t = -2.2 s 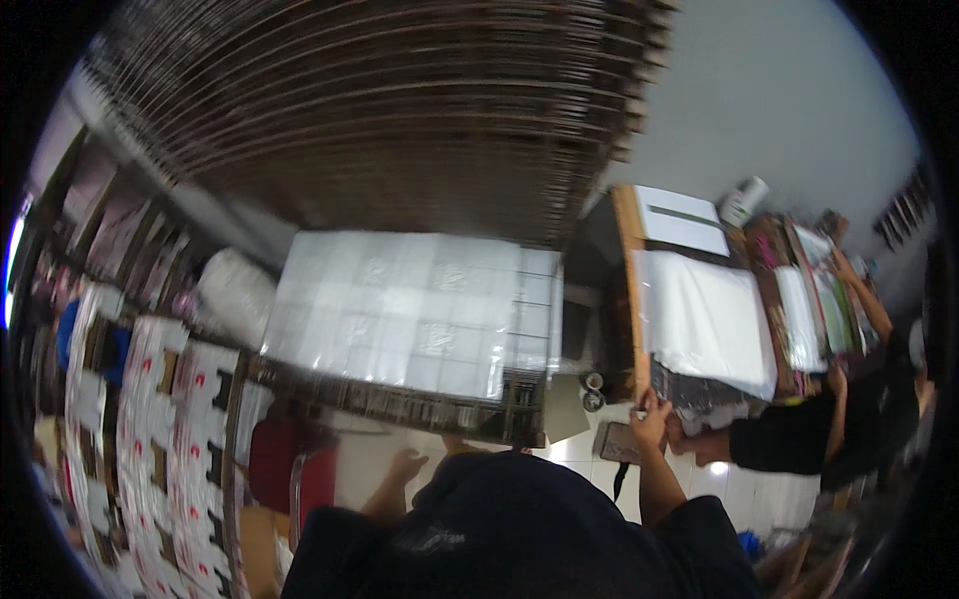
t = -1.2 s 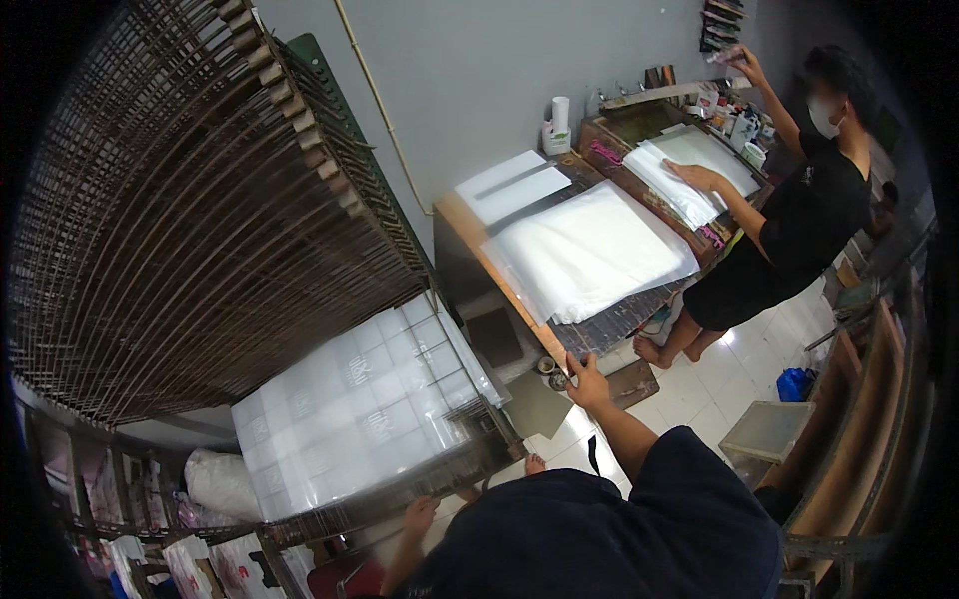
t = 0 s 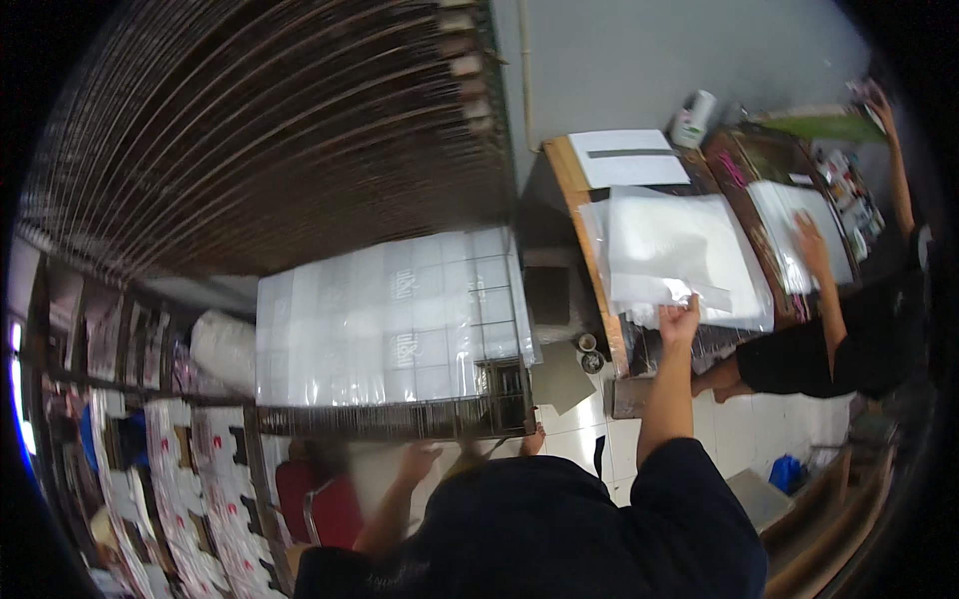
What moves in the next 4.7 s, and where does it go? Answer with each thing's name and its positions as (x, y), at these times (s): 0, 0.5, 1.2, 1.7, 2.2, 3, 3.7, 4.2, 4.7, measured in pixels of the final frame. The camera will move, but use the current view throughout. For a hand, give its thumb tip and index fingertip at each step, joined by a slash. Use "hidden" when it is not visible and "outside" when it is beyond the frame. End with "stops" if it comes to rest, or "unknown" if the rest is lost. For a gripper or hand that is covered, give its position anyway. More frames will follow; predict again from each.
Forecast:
translucent printed plastic bag: (667, 255) (573, 327) (464, 248) (466, 293) (472, 294) (478, 295) stops
wire drying rack shelf: hidden hidden hidden hidden hidden hidden (351, 210) (367, 296) (385, 329)
left hand: (440, 451)/(433, 446) (483, 331)/(497, 318) (405, 263)/(403, 253) (441, 356)/(430, 344) (439, 358)/(430, 347) (418, 386)/(405, 373) (263, 202)/(283, 186) (310, 345)/(317, 337) (409, 432)/(418, 434)
right hand: (691, 292)/(681, 285) (614, 323)/(639, 302) (541, 232)/(537, 231) (535, 345)/(544, 339) (540, 353)/(551, 348) (541, 350)/(551, 343) (566, 373)/(576, 370) (619, 404)/(618, 398) (635, 406)/(628, 395)

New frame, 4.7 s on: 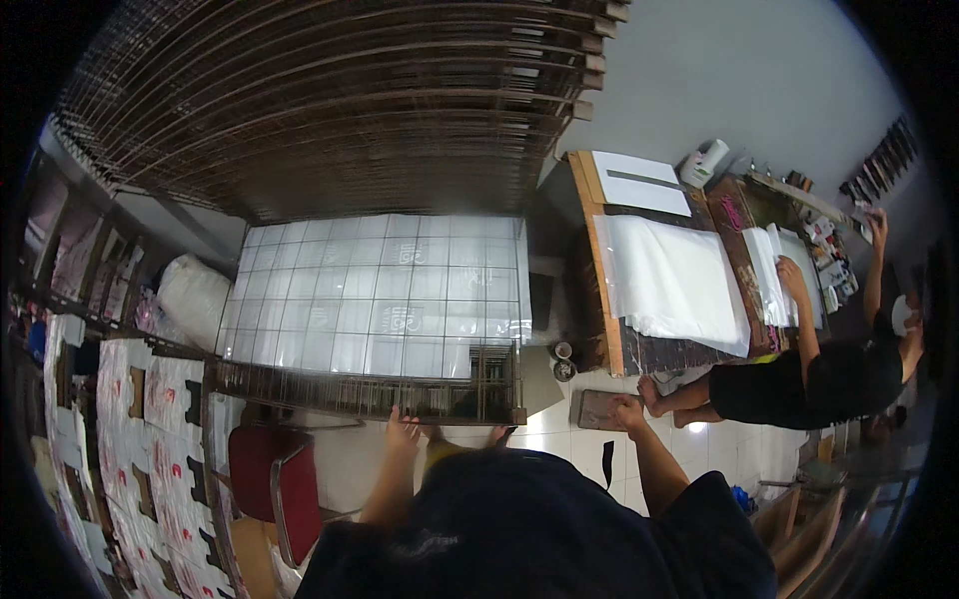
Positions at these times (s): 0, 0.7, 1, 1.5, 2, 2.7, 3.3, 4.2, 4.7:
translucent printed plastic bag: hidden (719, 261) (677, 283) (691, 288) (395, 320) (193, 318) (264, 268) (279, 263) (276, 261)
left hand: (392, 407)/(399, 411) (357, 426)/(355, 425) (340, 436)/(336, 438) (376, 456)/(366, 460) (383, 457)/(373, 459) (371, 508)/(371, 513) (359, 523)/(362, 530) (354, 530)/(355, 537) (352, 516)/(350, 520)
right hand: (617, 410)/(611, 399) (682, 338)/(681, 331) (686, 324)/(674, 319) (699, 278)/(721, 259) (413, 319)/(384, 292) (227, 276)/(211, 262) (307, 274)/(310, 256) (322, 270)/(326, 256) (338, 326)/(333, 309)

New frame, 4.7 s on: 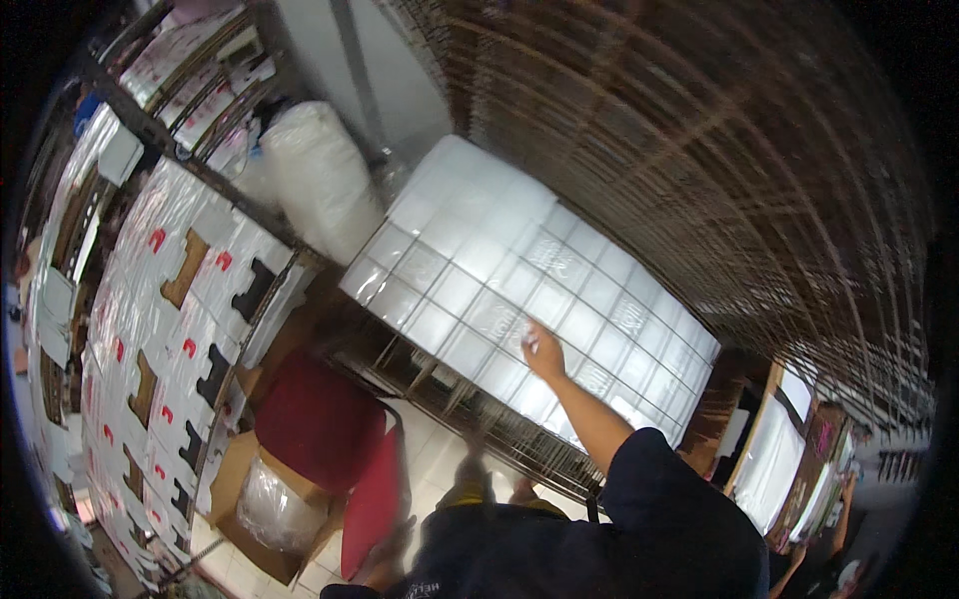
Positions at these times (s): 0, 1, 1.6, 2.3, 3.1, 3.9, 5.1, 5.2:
translucent printed plastic bag: hidden hidden (813, 494) (762, 466) (737, 512) (644, 436) (549, 265) (551, 265)
left hand: (408, 519)/(397, 515) (525, 449)/(518, 434) (599, 536)/(602, 531) (606, 534)/(612, 527) (585, 533)/(582, 523) (531, 423)/(559, 445) (438, 346)/(407, 319) (435, 352)/(407, 326)
right hand: (524, 344)/(530, 322) (719, 507)/(724, 503) (761, 505)/(763, 502) (747, 485)/(748, 482) (773, 492)/(792, 476) (697, 439)/(723, 387) (607, 314)/(625, 302) (608, 312)/(625, 300)

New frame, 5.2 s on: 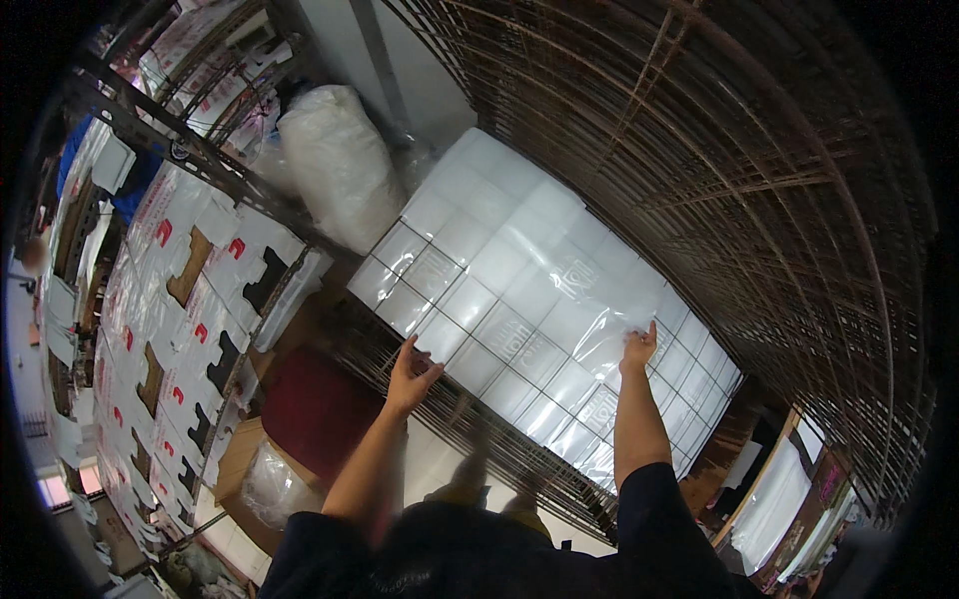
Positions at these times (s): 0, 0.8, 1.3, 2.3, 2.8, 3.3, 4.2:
translucent printed plastic bag: hidden hidden hidden hidden (767, 499) (761, 506) (726, 565)
left hand: (441, 367)/(414, 337) (451, 426)/(435, 401) (481, 485)/(474, 459) (572, 575)/(570, 550) (524, 581)/(514, 556) (455, 565)/(440, 554) (619, 486)/(644, 507)
right hand: (630, 332)/(650, 320) (630, 324)/(652, 312) (618, 450)/(628, 433) (685, 546)/(692, 540) (730, 558)/(740, 532) (760, 534)/(763, 536) (765, 564)/(790, 529)

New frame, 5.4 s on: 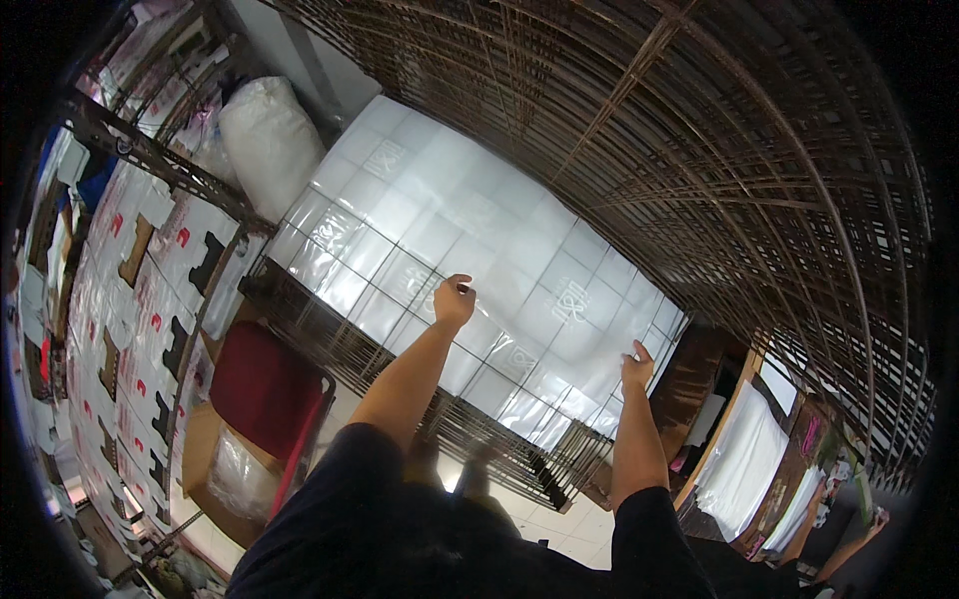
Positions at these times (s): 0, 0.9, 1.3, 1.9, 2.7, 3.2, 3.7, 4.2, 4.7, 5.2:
translucent printed plastic bag: (566, 302) (570, 283) stops
translucent printed plastic bag: hidden hidden hidden hidden hidden (800, 502) (750, 473) (740, 543) (659, 548) (317, 326)
left hand: (469, 293)/(469, 282) (422, 388)/(415, 370) (411, 434)/(402, 421) (405, 421)/(403, 407) (441, 427)/(434, 421) (442, 450)/(432, 438) (436, 466)/(425, 448) (648, 471)/(627, 486) (602, 433)/(604, 429) (257, 271)/(253, 250)
right hand: (625, 355)/(634, 342) (621, 336)/(630, 325) (616, 349)/(628, 338) (632, 500)/(640, 493) (649, 511)/(669, 503) (710, 504)/(715, 501) (721, 489)/(722, 482) (753, 560)/(765, 552) (720, 571)/(738, 534) (459, 342)/(472, 323)

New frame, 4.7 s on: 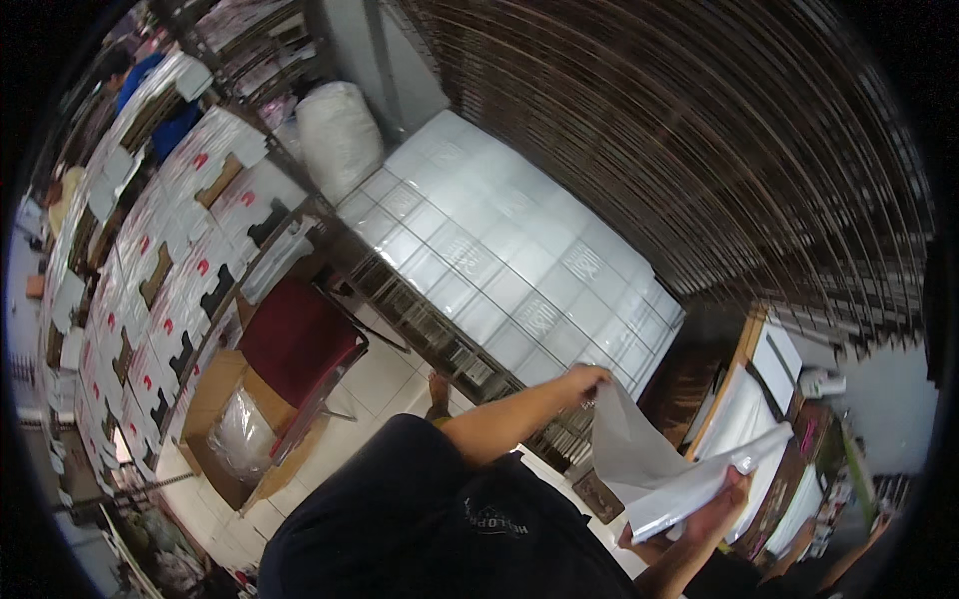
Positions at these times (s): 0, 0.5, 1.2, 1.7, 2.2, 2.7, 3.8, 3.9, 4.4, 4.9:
translucent printed plastic bag: (667, 464) (402, 224) (396, 206) (400, 205) (403, 208) stops
translucent printed plastic bag: hidden hidden hidden hidden hidden hidden hidden hidden (784, 487) (735, 458)
left hand: (609, 377)/(611, 375) (342, 207)/(342, 193) (322, 266)/(311, 259) (323, 299)/(318, 294) (333, 305)/(330, 302) (339, 315)/(336, 308) (537, 455)/(537, 465) (538, 466)/(536, 472) (509, 449)/(519, 445) (517, 404)/(513, 390)
right hand: (731, 476)/(741, 444) (499, 270)/(509, 260) (448, 247)/(460, 240) (451, 248)/(462, 244) (453, 248)/(463, 247) (451, 247)/(465, 247) (612, 472)/(618, 471) (629, 469)/(632, 468) (719, 521)/(718, 498) (734, 479)/(735, 483)

